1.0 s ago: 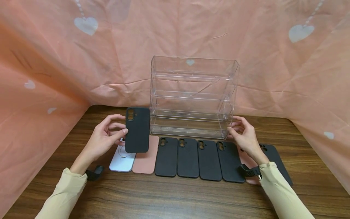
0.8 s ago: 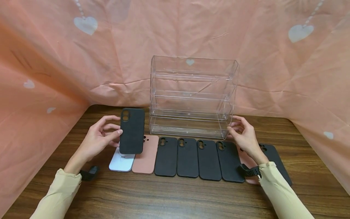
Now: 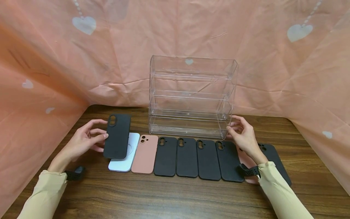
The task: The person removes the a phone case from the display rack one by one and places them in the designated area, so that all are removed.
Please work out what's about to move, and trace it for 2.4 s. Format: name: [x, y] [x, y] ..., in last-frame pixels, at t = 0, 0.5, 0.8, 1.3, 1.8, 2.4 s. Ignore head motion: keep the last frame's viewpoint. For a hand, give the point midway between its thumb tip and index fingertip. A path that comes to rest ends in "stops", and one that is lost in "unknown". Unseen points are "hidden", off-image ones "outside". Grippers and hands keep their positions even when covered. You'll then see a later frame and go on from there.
black phone case: [117, 136] [107, 140] [102, 142] [103, 147] [103, 149] [103, 151]
left hand: [111, 130] [102, 130] [98, 132] [101, 138] [102, 139] [102, 141]

